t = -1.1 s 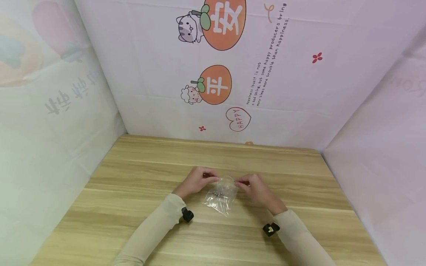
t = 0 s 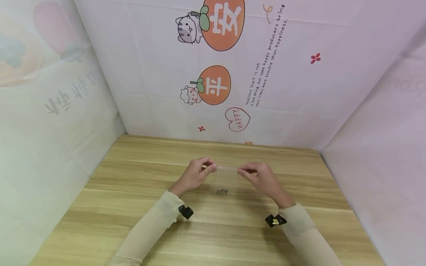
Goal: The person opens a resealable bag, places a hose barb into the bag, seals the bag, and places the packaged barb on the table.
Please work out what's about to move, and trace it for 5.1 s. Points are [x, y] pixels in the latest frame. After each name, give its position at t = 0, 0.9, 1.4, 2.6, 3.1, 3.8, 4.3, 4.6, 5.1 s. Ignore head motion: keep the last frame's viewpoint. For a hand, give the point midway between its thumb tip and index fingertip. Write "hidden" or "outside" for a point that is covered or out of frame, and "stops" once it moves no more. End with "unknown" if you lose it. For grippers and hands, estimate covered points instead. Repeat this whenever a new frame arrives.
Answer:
right hand: [242, 172] [243, 174] [232, 173] [225, 169] [227, 169] [228, 170] stops

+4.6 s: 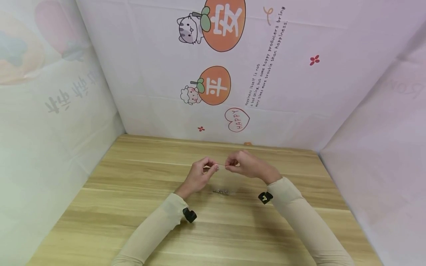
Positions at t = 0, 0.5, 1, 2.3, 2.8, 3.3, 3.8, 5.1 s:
right hand: [231, 170] [231, 170] [234, 170] [239, 170] [240, 171] [243, 172] [245, 172] [226, 170]

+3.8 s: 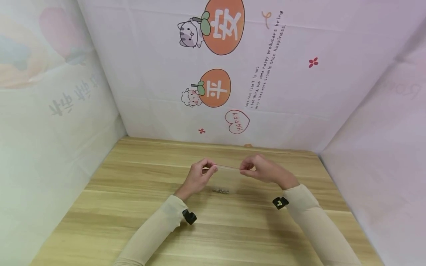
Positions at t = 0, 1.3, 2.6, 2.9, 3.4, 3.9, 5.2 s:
right hand: [245, 174] [227, 171] [233, 171] [237, 170] [244, 172] stops

